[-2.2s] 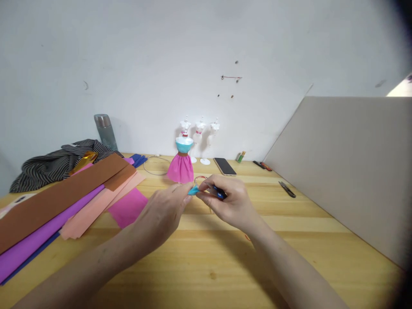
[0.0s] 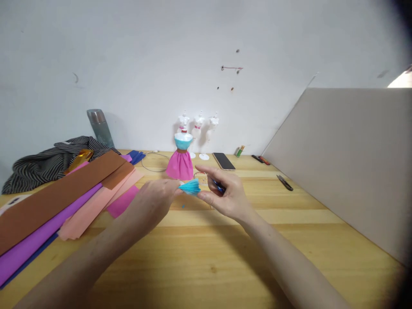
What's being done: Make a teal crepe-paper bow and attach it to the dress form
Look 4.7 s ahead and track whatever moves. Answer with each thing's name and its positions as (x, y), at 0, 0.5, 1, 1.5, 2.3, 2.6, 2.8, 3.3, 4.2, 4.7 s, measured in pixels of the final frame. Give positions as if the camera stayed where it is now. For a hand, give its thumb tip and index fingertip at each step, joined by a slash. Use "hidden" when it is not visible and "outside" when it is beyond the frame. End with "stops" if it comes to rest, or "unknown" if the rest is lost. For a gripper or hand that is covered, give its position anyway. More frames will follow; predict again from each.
pleated teal crepe paper: (190, 186) (189, 201) (189, 199) (184, 194) (188, 191) (189, 188) (187, 182) (183, 178) (189, 188) (186, 190)
blue thread snips: (218, 185) (202, 201) (204, 195) (204, 189) (211, 182) (207, 176) (203, 180) (198, 185) (203, 187) (205, 185)
left hand: (177, 189)/(178, 196) (170, 201)/(176, 210) (184, 201)/(176, 213) (182, 198)/(184, 194) (190, 194)/(192, 186) (191, 189)/(191, 184) (188, 183)/(188, 182) (184, 177)/(183, 178) (189, 188)/(195, 187) (190, 194)/(192, 193)
right hand: (196, 192)/(193, 171) (191, 201)/(188, 202) (192, 199)/(195, 203) (195, 194)/(203, 198) (196, 184)/(200, 187) (206, 177)/(201, 184) (201, 179)/(200, 190) (193, 186)/(195, 194) (189, 190)/(185, 180) (192, 184)/(195, 192)

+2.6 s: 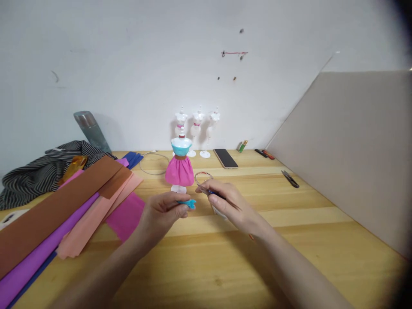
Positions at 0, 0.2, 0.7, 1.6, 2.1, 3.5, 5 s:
pleated teal crepe paper: (189, 204) (187, 200) (182, 194) (189, 204) (186, 205) stops
blue thread snips: (209, 192) (204, 196) (199, 200) (205, 203) (206, 200) (195, 205) (195, 205)
left hand: (191, 207)/(191, 199) (188, 201)/(187, 198) (182, 194)/(182, 193) (189, 206)/(196, 202) (190, 210)/(193, 208) (184, 207)/(187, 207) (186, 207)/(190, 208)
right hand: (207, 195)/(202, 200) (202, 198)/(201, 207) (194, 202)/(196, 210) (189, 206)/(185, 195) (192, 200)/(196, 208) (190, 208)/(190, 216) (189, 209)/(193, 218)

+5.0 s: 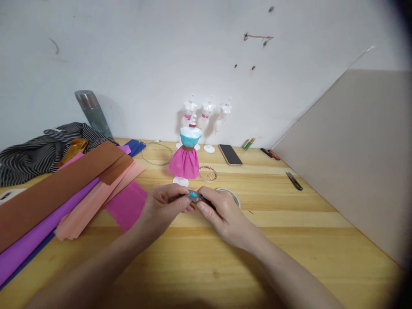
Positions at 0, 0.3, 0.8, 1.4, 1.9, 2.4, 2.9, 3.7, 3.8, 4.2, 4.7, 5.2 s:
right hand: (195, 203)/(199, 212) (196, 203)/(201, 213) (196, 201)/(202, 213) (194, 201)/(199, 214) (194, 200)/(201, 214) (193, 200)/(197, 214) (191, 198)/(189, 210) (191, 205)/(190, 217) (192, 205)/(190, 218) (191, 205)/(191, 216) (193, 203)/(191, 212) (193, 204)/(200, 213)

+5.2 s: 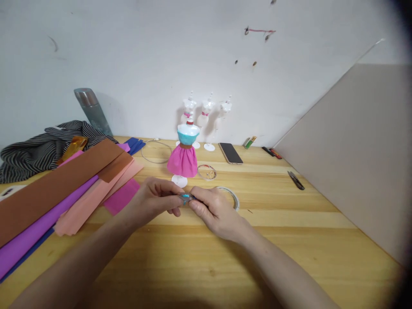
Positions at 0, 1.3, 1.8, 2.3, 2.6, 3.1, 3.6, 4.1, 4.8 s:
pleated teal crepe paper: (185, 197) (187, 195) (184, 188) (185, 190) (184, 191) (184, 190) (184, 191) (184, 189) (164, 170)
blue thread snips: (192, 198) (207, 194) (203, 195) (199, 195) (197, 196) (195, 195) (194, 195) (194, 193) (184, 231)
left hand: (185, 202)/(187, 201) (195, 206)/(194, 195) (191, 193)/(187, 187) (192, 196)/(187, 187) (192, 197)/(189, 189) (193, 196)/(188, 192) (188, 194)/(188, 192) (188, 194)/(188, 193) (171, 172)/(170, 171)
right hand: (188, 201)/(195, 211) (191, 196)/(201, 203) (199, 196)/(200, 205) (195, 197)/(197, 205) (193, 198)/(197, 207) (191, 198)/(195, 208) (190, 198)/(194, 209) (193, 193)/(197, 207) (186, 236)/(185, 228)

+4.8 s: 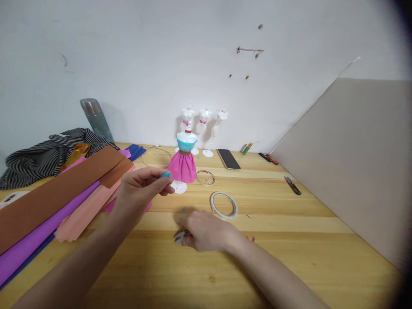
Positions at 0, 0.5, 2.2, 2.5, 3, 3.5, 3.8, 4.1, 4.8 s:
pleated teal crepe paper: (165, 175) (164, 176) (178, 187) (182, 191) (183, 195) (181, 192) (182, 193) (185, 191) (186, 194)
small teal paper scrap: hidden hidden hidden (186, 261) (184, 285) stops
left hand: (171, 177)/(171, 176) (171, 179)/(170, 176) (183, 190)/(183, 189) (187, 194)/(188, 188) (182, 196)/(199, 171) (177, 199)/(184, 177) (179, 199)/(183, 187) (178, 195)/(185, 192) (183, 198)/(192, 194)

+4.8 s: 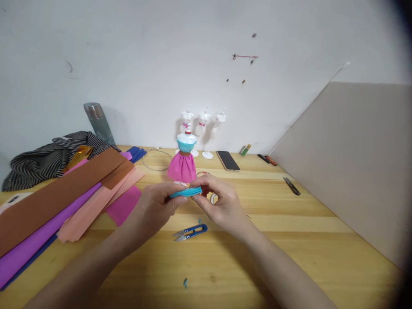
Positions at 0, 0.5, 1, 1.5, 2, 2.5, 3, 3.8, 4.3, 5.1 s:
left hand: (184, 196)/(192, 193) (183, 195)/(192, 188) (182, 195)/(193, 191) (187, 186)/(187, 203) (191, 198)/(197, 200) (186, 196)/(194, 189) (188, 197)/(194, 187) (188, 191)/(187, 206) (190, 194)/(183, 204) (190, 192)/(182, 208)
right hand: (194, 192)/(189, 189) (193, 196)/(189, 190) (195, 190)/(192, 188) (195, 192)/(192, 196) (194, 193)/(192, 197) (190, 192)/(193, 190) (192, 189)/(195, 192) (186, 191)/(192, 193) (185, 199)/(185, 191) (187, 198)/(183, 187)

